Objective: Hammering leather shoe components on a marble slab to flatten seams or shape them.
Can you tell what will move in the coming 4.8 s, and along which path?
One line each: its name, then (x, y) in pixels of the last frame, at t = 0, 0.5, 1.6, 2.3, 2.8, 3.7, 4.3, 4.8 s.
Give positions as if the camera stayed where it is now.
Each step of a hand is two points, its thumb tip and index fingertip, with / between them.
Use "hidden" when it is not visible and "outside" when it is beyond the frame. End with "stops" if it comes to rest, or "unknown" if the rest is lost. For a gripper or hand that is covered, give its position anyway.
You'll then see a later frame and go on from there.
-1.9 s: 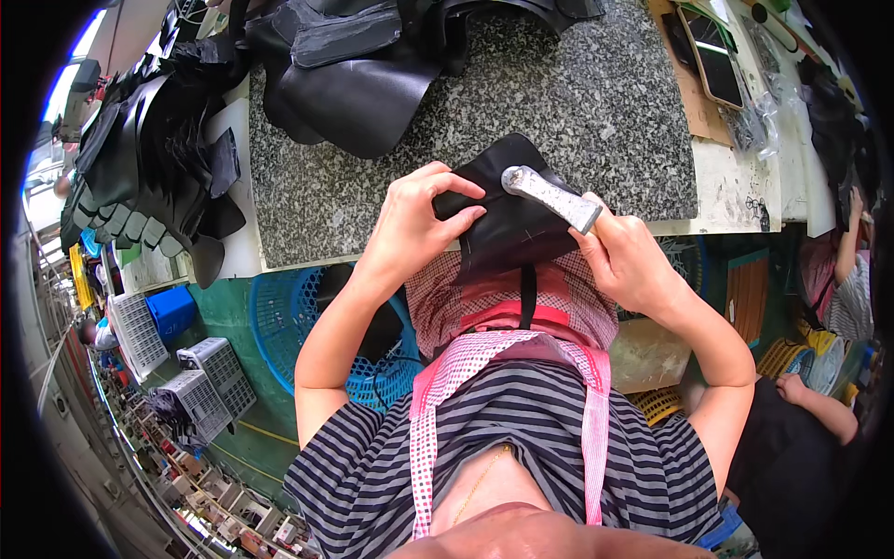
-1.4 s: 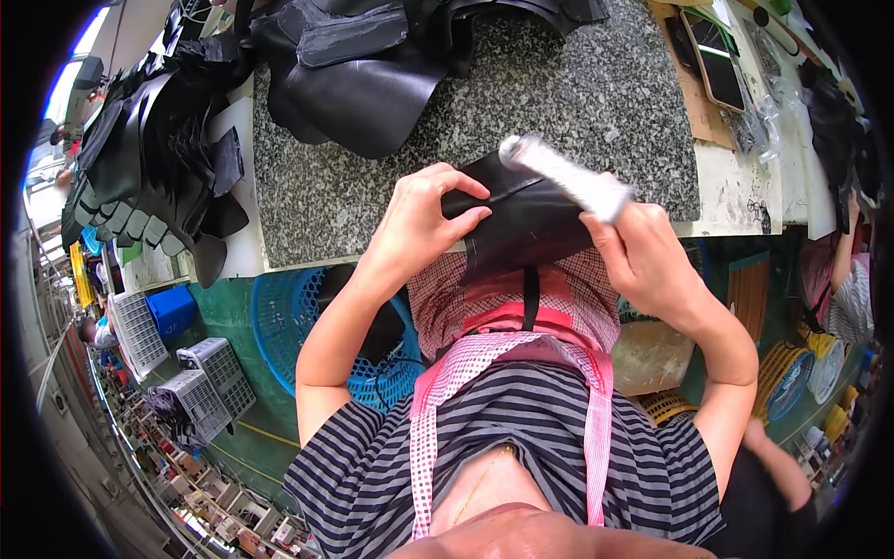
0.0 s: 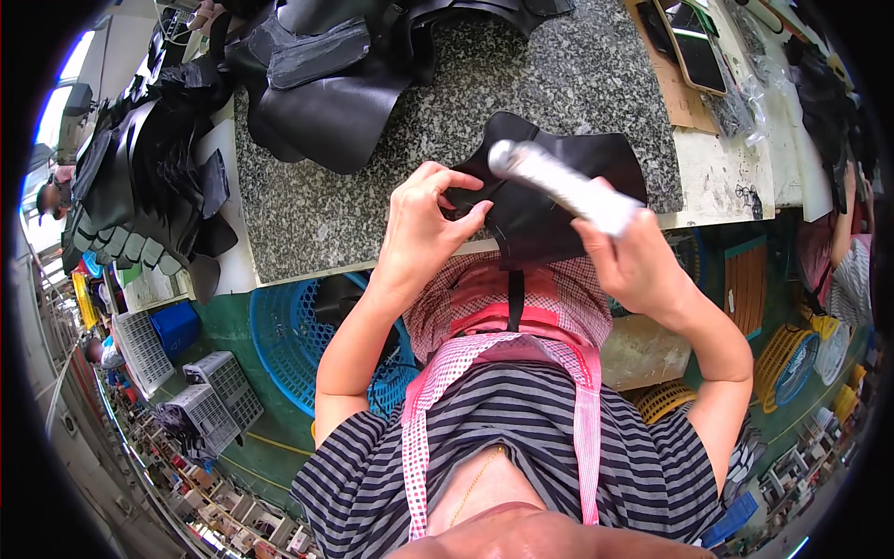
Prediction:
metal hammer with wooden handle: (570, 189) (577, 175) (578, 181) (552, 180) (532, 203) (541, 193) (521, 197) (512, 209)
black leather shoe upper: (542, 207) (541, 201) (541, 204) (538, 204) (550, 185) (549, 183) (552, 178) (556, 181)
left hand: (485, 206)/(477, 182) (482, 207)/(475, 187) (479, 206)/(468, 182) (476, 202)/(472, 174) (476, 202)/(470, 170) (479, 210)/(472, 171) (478, 209)/(472, 160) (480, 214)/(470, 161)
right hand: (571, 222)/(576, 195) (577, 207)/(591, 192) (571, 215)/(584, 199) (567, 217)/(579, 203) (557, 225)/(568, 207) (559, 224)/(569, 209) (549, 227)/(563, 208) (538, 231)/(551, 210)

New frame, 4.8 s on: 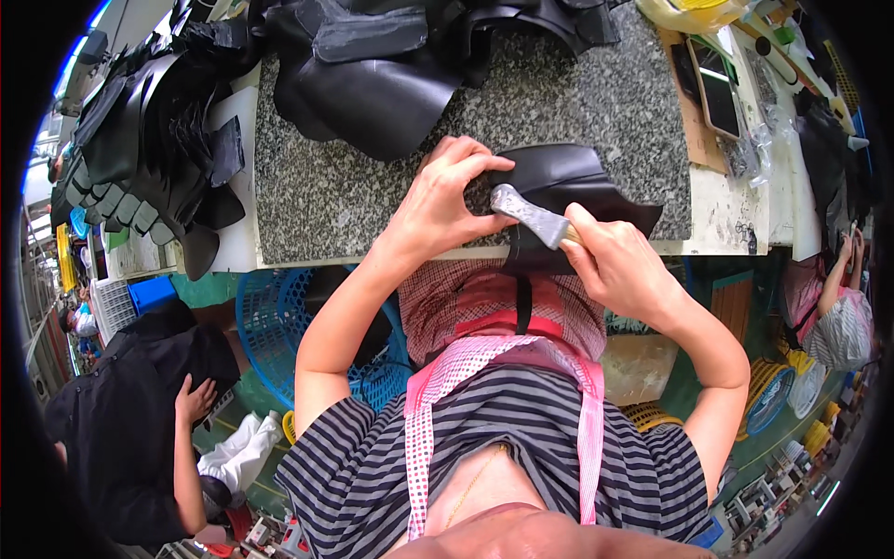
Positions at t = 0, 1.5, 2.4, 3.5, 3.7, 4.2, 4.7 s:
metal hammer with wooden handle: (539, 219) (656, 140) (656, 140) (656, 140) (656, 140) (656, 140) (647, 128)
black leather shoe upper: (570, 198) (499, 233) (359, 334) stops
black leather shoe upper: (366, 102) (366, 102) (366, 102) (366, 102) (366, 102) (380, 121) (545, 231)
left hand: (505, 220)/(503, 168) (473, 161)/(502, 183) (309, 333)/(296, 325) (298, 147)/(291, 137) (379, 70)/(355, 42) (324, 109)/(306, 88) (528, 189)/(526, 164)
right hand: (564, 244)/(576, 225) (530, 211)/(520, 187) outside outside (611, 32)/(616, 20) (508, 156)/(488, 113) (653, 149)/(659, 142)

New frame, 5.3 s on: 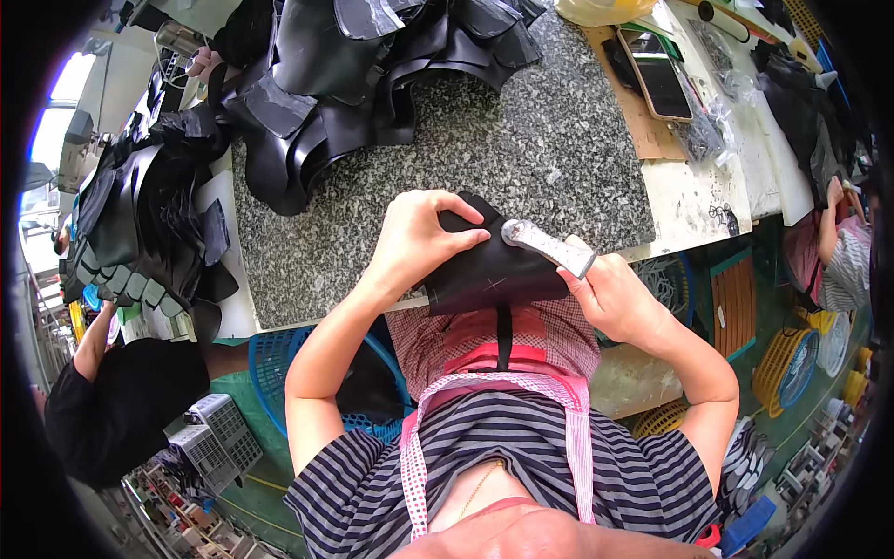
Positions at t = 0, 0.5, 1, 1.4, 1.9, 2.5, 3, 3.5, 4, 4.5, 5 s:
metal hammer with wooden handle: (552, 247) (575, 199) (532, 226) (563, 190) (525, 217) (549, 206) (516, 238) (512, 228) (523, 218) (531, 218) (526, 232)
black leather shoe upper: (492, 266) (495, 263) (492, 266) (493, 261) (492, 259) (490, 259) (481, 264) (480, 260) (484, 257) (513, 251) (507, 251)
left hand: (479, 236)/(469, 216) (481, 236)/(469, 219) (472, 241)/(458, 218) (464, 252)/(448, 233) (463, 253)/(448, 234) (453, 262)/(447, 247) (442, 262)/(446, 249) (448, 261)/(443, 241) (452, 262)/(445, 245) (471, 249)/(473, 236) (457, 255)/(456, 234)
right hand: (565, 269)/(564, 257) (573, 233)/(570, 220) (541, 252)/(551, 240) (555, 225)/(565, 213) (532, 245)/(550, 233) (545, 238)/(547, 216) (524, 263)/(533, 245) (526, 253)/(536, 240) (517, 256)/(532, 244) (539, 248)/(548, 236) (537, 254)/(544, 238)

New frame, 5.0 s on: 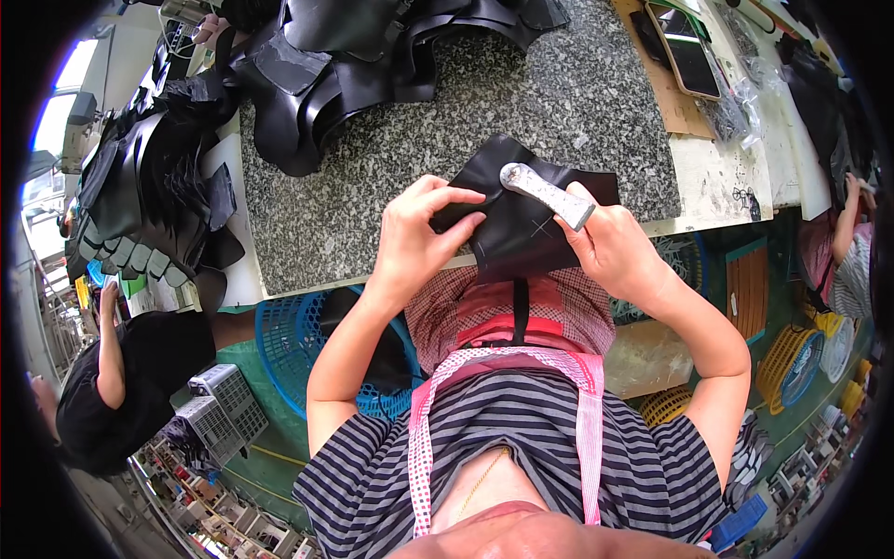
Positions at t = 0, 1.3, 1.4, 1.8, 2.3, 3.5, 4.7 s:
metal hammer with wooden handle: (550, 197) (540, 207) (535, 202) (537, 215) (561, 194) (565, 202) (549, 208)
black leather shoe upper: (528, 217) (523, 217) (518, 219) (513, 218) (515, 219) (551, 207) (552, 197)
left hand: (476, 219)/(476, 196) (479, 219)/(467, 197) (479, 216)/(469, 194) (461, 226)/(462, 209) (468, 223)/(463, 200) (492, 216)/(488, 201) (493, 216)/(482, 187)
right hand: (560, 221)/(568, 204) (552, 235)/(563, 222) (554, 229)/(567, 214) (547, 238)/(555, 223) (559, 223)/(563, 203) (573, 227)/(573, 211) (561, 236)/(572, 223)

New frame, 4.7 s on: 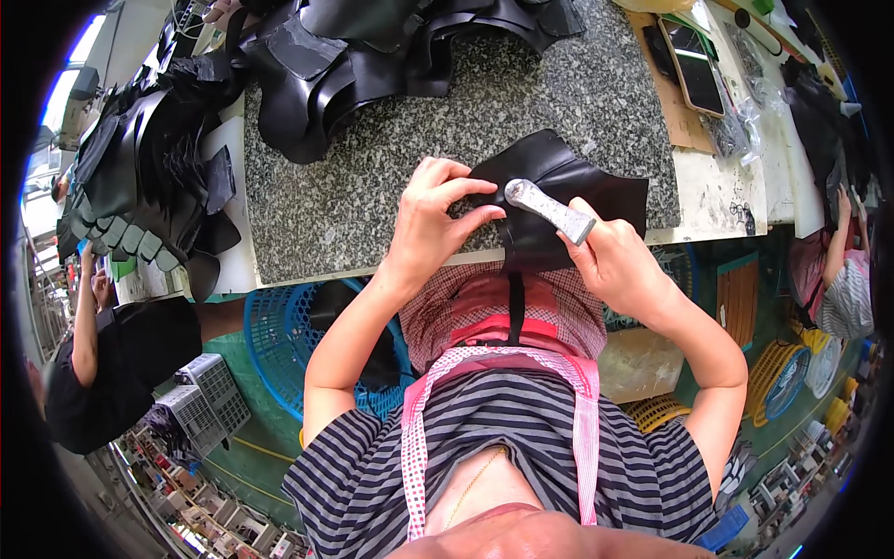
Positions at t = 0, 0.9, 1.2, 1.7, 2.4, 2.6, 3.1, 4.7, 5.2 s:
metal hammer with wooden handle: (553, 211) (580, 191) (546, 215) (538, 223) (638, 156) (626, 166) (551, 123) (594, 124) (377, 23)
black leather shoe upper: (556, 200) (552, 210) (557, 197) (555, 194) (563, 209) (555, 205) (469, 220) (339, 353) (339, 353)
black leather shoe upper: (288, 116) (288, 116) (288, 116) (288, 116) (288, 116) (288, 116) (288, 116) (362, 160) (337, 174)
stack of small gray-black patches: (303, 48) (303, 48) (303, 48) (303, 48) (303, 48) (303, 48) (303, 48) (373, 77) (287, 132)
stack of black leather uppers: (356, 15) (356, 15) (356, 15) (356, 15) (356, 15) (356, 15) (356, 15) (356, 15) (314, 10)
left hand: (497, 215)/(487, 186) (495, 227)/(488, 173) (494, 226)/(488, 171) (485, 228)/(492, 171) (538, 211)/(506, 114) (542, 183)/(522, 156) (429, 164)/(460, 166) (331, 103)/(338, 82) (275, 173)/(272, 159)
right hand: (564, 239)/(575, 227) (563, 225)/(579, 213) (546, 233)/(563, 217) (539, 241)/(555, 225) (591, 202)/(622, 168) (582, 210)/(601, 189) (511, 182)/(528, 159) (572, 144)/(575, 150) (355, 52)/(374, 42)

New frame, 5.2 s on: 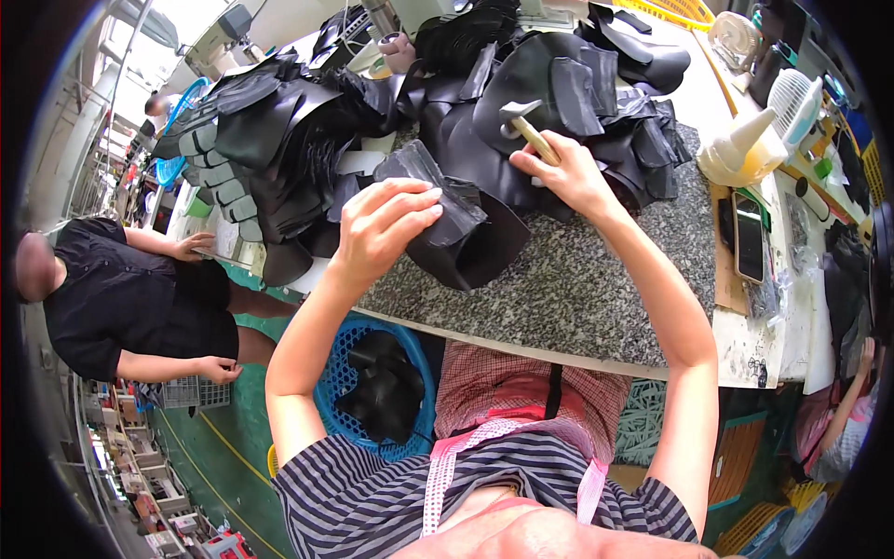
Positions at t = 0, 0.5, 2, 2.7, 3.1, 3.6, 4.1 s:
metal hammer with wooden handle: (535, 140) (570, 94) (641, 321) (625, 314) (620, 317) (609, 325) (606, 323)
black leather shoe upper: (475, 249) (473, 327) (585, 346) (579, 346) stops
stack of small gray-black patches: (436, 193) (393, 292) (493, 116) stops
stack of black leather uppers: (506, 112) (494, 155) (498, 171) stops
left hand: (425, 223)/(430, 211) (380, 305)/(378, 298) (580, 313)/(573, 293) (560, 327)/(559, 303) (563, 327)/(560, 309) (563, 329)/(560, 311) (556, 335)/(553, 318)
right hand: (513, 157)/(525, 153) (542, 123)/(555, 101) (647, 340)/(645, 332) (627, 336)/(632, 332) (631, 334)/(637, 328) (611, 344)/(622, 337) (615, 346)/(625, 338)

